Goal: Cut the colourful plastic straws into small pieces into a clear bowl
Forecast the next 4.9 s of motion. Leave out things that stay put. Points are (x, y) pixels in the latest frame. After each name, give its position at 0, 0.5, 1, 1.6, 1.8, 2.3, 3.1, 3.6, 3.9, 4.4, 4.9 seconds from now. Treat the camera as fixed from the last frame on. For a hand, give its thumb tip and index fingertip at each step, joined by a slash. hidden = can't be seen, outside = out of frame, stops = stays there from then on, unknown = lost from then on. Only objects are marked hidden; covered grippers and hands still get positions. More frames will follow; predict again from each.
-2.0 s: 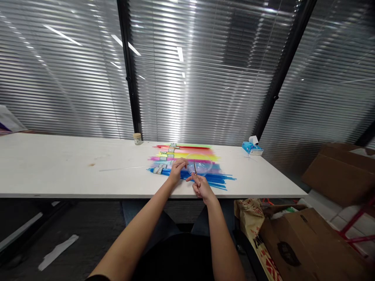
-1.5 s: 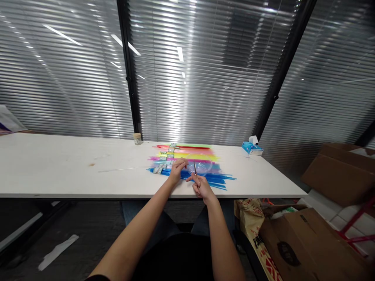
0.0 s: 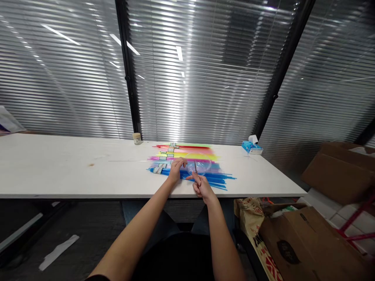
pale translucent straw: (150, 161) (151, 162) (152, 165) (152, 163) (152, 160) (154, 163) (155, 163) (156, 165) stops

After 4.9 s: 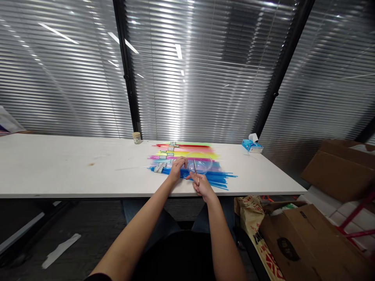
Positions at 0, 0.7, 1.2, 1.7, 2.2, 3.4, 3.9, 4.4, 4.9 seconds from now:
pale translucent straw: (157, 165) (158, 164) (159, 163) (160, 164) (161, 164) (162, 164) stops

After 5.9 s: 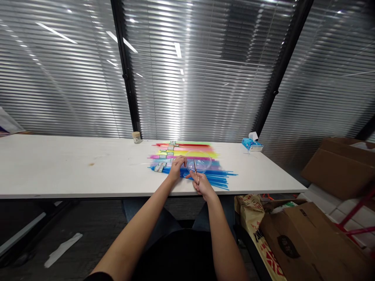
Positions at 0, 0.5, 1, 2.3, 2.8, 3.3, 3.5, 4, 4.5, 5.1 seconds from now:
small metal scissors: (196, 173) (198, 173) (196, 173) (197, 172) (197, 171) (197, 171) (197, 171) (198, 170) (199, 170) (217, 170)
pale translucent straw: (166, 162) (167, 162) (167, 162) hidden hidden hidden hidden (158, 156) (159, 154) hidden
left hand: (183, 159)/(183, 167) (183, 158)/(182, 166) (184, 158)/(183, 167) (162, 156)/(165, 154) (167, 161)/(165, 162) (166, 154)/(167, 157) (172, 146)/(173, 149) (181, 155)/(184, 154) (181, 156)/(186, 154) (202, 164)/(202, 162)
right hand: (188, 169)/(186, 179) (190, 167)/(187, 178) (189, 168)/(187, 179) (190, 168)/(188, 178) (190, 168)/(189, 178) (190, 168)/(188, 178) (190, 169)/(188, 178) (190, 168)/(188, 178) (191, 168)/(188, 177) (210, 167)/(205, 175)

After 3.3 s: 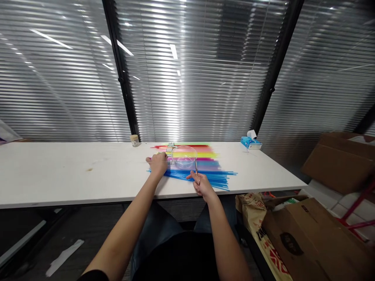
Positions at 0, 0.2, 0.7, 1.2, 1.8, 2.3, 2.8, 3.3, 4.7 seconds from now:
small metal scissors: (196, 173) (197, 172) (197, 172) (198, 172) (216, 171) (214, 173) (214, 174) (216, 172) (208, 173)
clear plastic bowl: (184, 157) (184, 157) (184, 157) (184, 157) (184, 157) (184, 157) (184, 157) (184, 157) (197, 166)
left hand: (165, 156)/(166, 159) (170, 148)/(172, 151) (180, 156)/(183, 155) (180, 158)/(184, 155) (201, 164)/(201, 163) (204, 165)/(201, 160) (208, 165)/(204, 160) unknown
right hand: (189, 170)/(187, 179) (189, 170)/(187, 179) (189, 169)/(187, 179) (190, 169)/(188, 179) (209, 168)/(205, 176) (207, 169)/(202, 178) (208, 171)/(203, 180) (209, 170)/(204, 179) (201, 171)/(198, 180)

